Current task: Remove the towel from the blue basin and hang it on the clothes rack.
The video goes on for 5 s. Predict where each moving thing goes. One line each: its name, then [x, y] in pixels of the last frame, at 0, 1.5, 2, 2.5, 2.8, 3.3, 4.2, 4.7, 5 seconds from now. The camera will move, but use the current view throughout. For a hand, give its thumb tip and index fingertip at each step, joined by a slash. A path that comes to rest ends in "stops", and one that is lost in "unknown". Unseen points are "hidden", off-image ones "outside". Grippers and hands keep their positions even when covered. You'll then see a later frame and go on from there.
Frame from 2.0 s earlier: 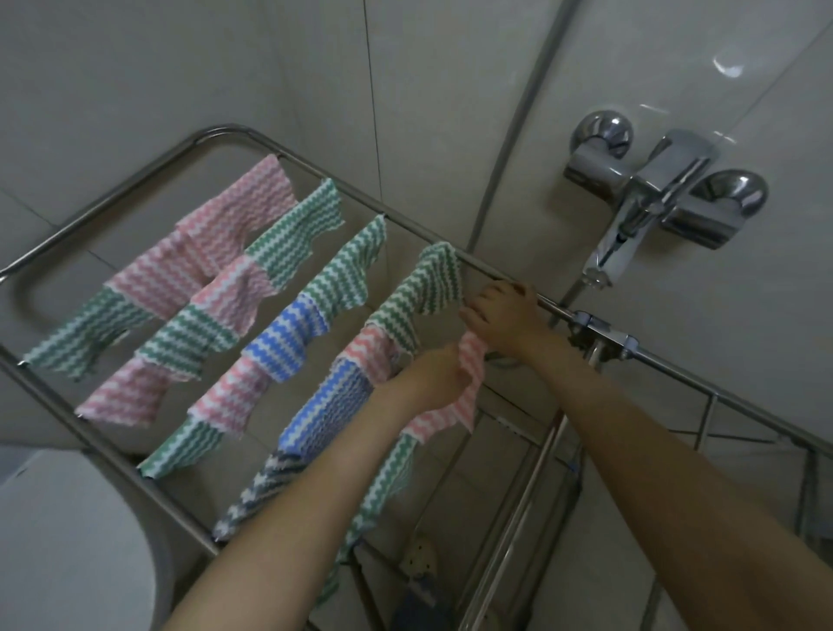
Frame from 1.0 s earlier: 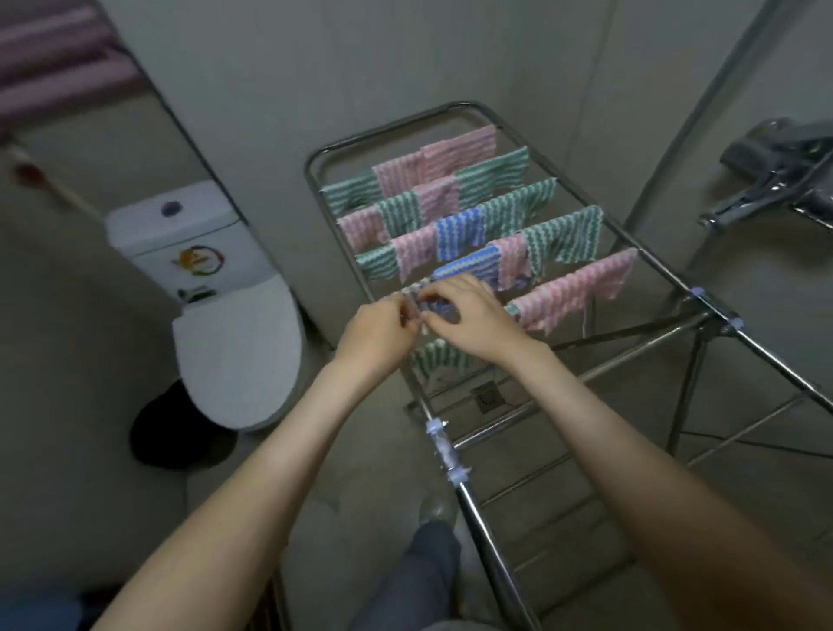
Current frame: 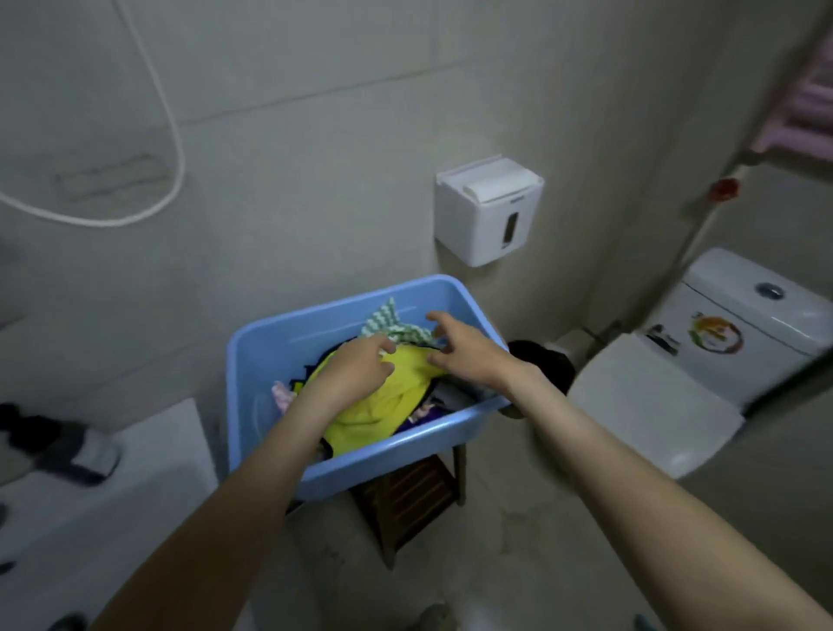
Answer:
green and white striped towel: [397, 328] [431, 301] [521, 336] [777, 538] outside outside outside outside outside
left hand: [390, 362]/[392, 346] [430, 289]/[424, 303] [520, 292]/[518, 289] [805, 482]/[779, 489] outside outside outside outside outside
right hand: [425, 354]/[426, 311] [436, 287]/[431, 271] [565, 297]/[551, 288] outside/[829, 531] outside unknown

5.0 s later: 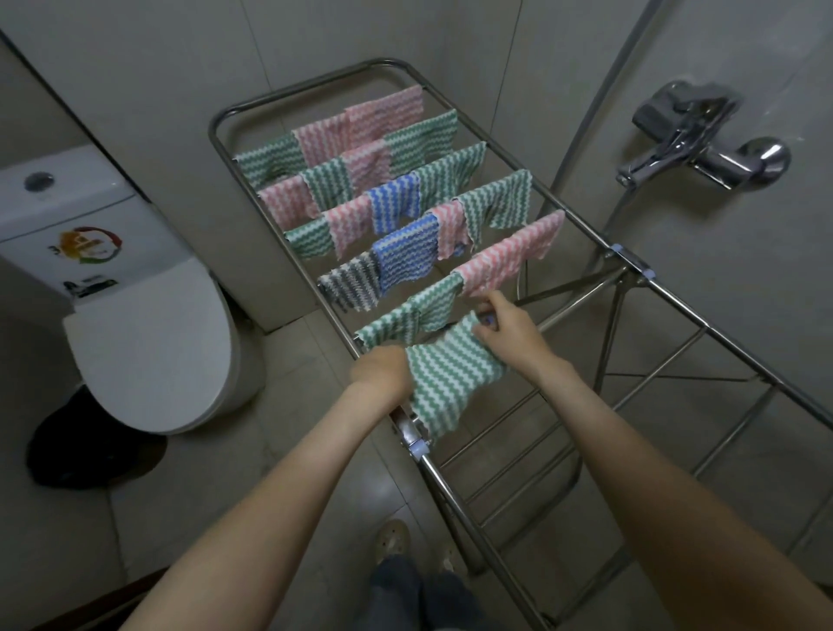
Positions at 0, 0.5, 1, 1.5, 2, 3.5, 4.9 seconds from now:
green and white striped towel: [452, 371] [458, 392] [457, 397] [446, 399] stops
left hand: [396, 368]/[395, 360] [462, 401]/[452, 398] [452, 382]/[434, 358] [204, 440]/[184, 406] outside outside outside
right hand: [474, 326]/[472, 301] [474, 382]/[472, 361] [471, 387]/[458, 335] [203, 448]/[172, 403] outside outside outside

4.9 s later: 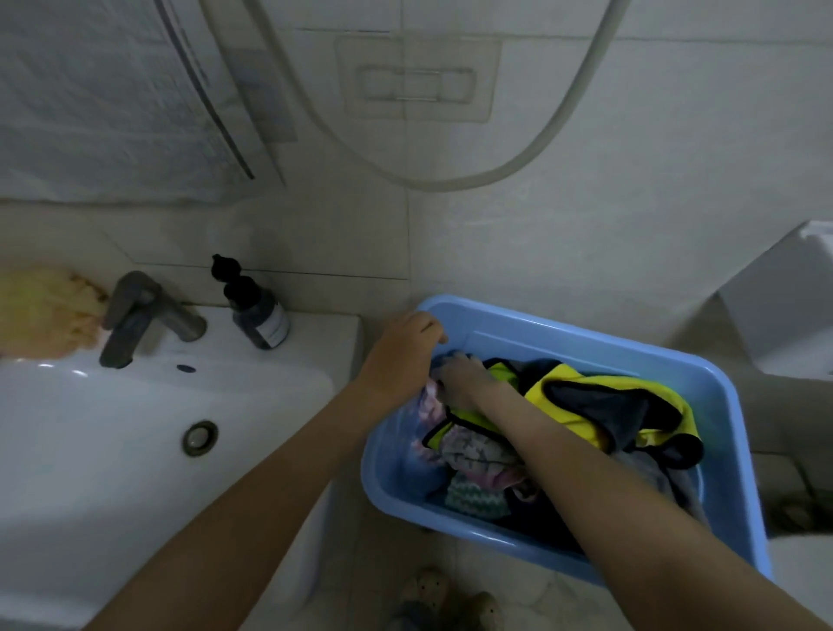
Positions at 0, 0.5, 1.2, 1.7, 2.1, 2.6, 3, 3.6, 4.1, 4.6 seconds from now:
pink and white striped towel: [431, 406] [459, 359] [616, 446] outside hidden hidden hidden hidden hidden hidden
left hand: [414, 354]/[430, 353] [463, 355]/[446, 351] [678, 369]/[674, 383] outside unknown
right hand: [438, 386]/[434, 378] [476, 336]/[477, 329] [695, 374]/[710, 335] unknown

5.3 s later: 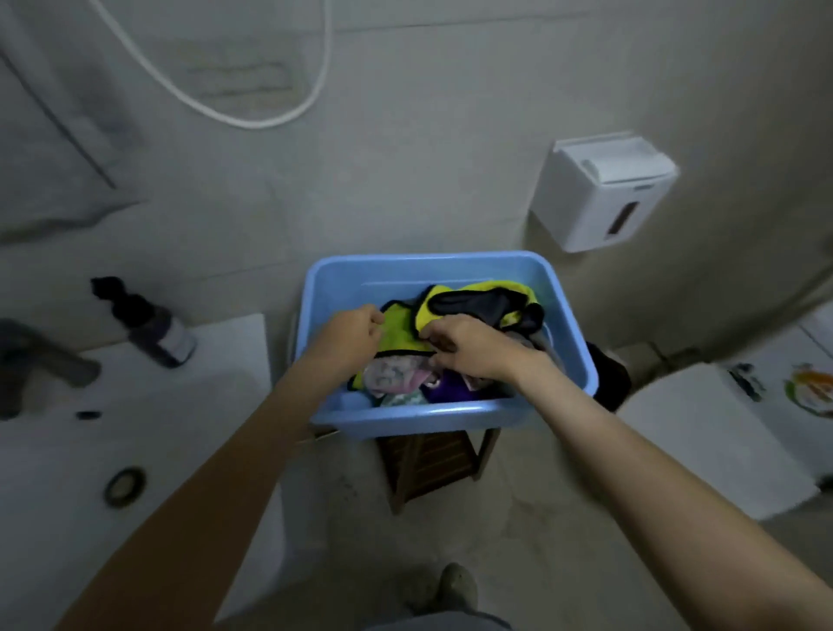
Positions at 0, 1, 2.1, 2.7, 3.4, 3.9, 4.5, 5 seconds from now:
green and white striped towel: [404, 398] [406, 369] [536, 293] outside hidden hidden outside outside
gray cloth with pink trim: [397, 375] [374, 366] [401, 373] stops
left hand: [377, 324]/[380, 319] [376, 349]/[377, 334] [521, 260]/[526, 268] outside unknown
right hand: [429, 360]/[421, 334] [411, 349]/[406, 349] [552, 258]/[539, 244] outside unknown

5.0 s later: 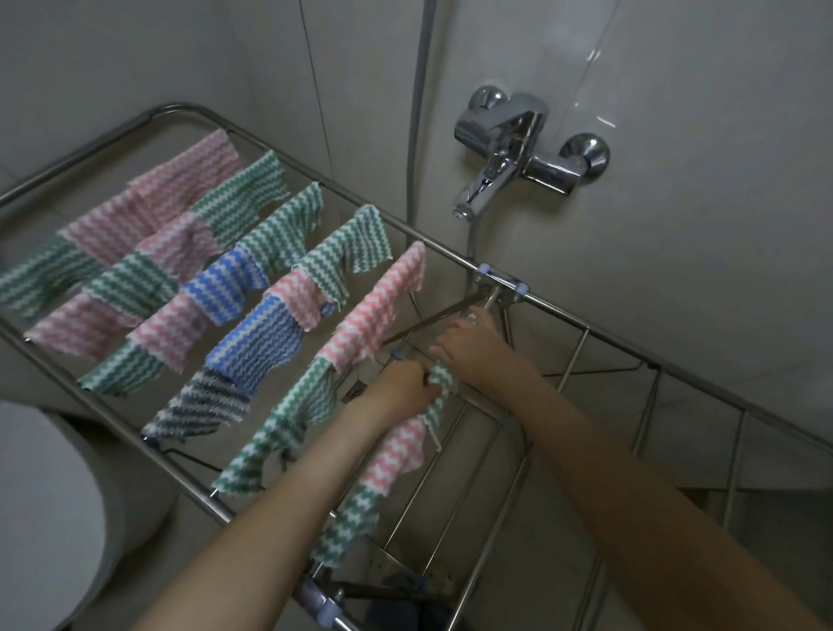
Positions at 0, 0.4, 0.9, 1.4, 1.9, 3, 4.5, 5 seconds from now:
green and white striped towel: [445, 371] [444, 398] stops
left hand: [436, 381]/[422, 395] [387, 373]/[371, 365] outside unknown
right hand: [436, 343]/[444, 357] [386, 366]/[381, 351] outside unknown

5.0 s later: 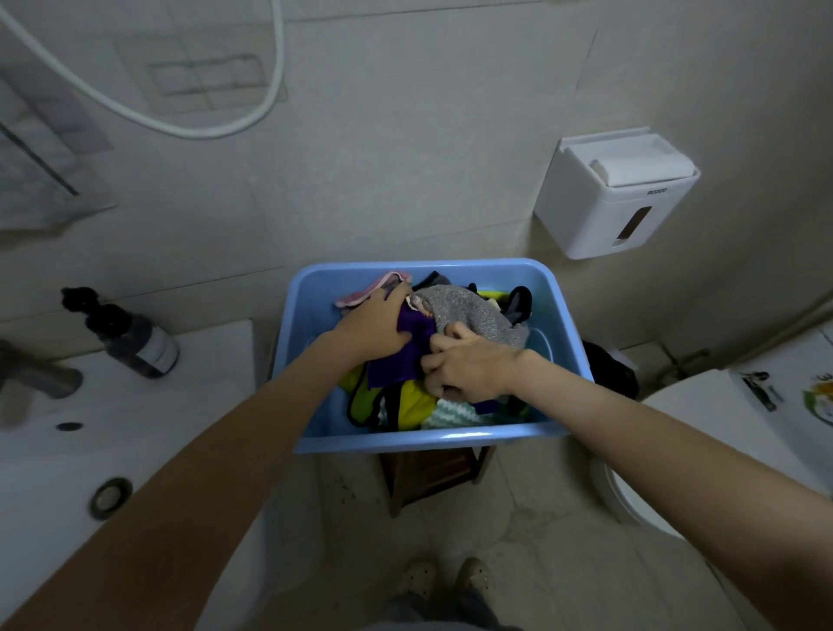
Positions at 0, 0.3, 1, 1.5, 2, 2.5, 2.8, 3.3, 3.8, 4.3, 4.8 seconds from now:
green and white striped towel: [452, 414] [453, 395] [471, 303] [715, 400] outside hidden hidden hidden hidden hidden hidden
gray cloth with pink trim: [371, 291] [345, 301] [361, 306] [377, 311] hidden hidden hidden hidden hidden hidden hidden
gray cloth: [471, 320] [493, 358] [493, 358] [493, 358] [493, 358] hidden hidden hidden hidden hidden hidden
left hand: [408, 335]/[408, 281] [436, 320]/[409, 297] [479, 240]/[456, 250] [735, 349]/[689, 359] outside unknown
right hand: [438, 390]/[445, 394] [441, 350]/[434, 351] [487, 287]/[493, 282] [759, 397]/[812, 416] outside unknown

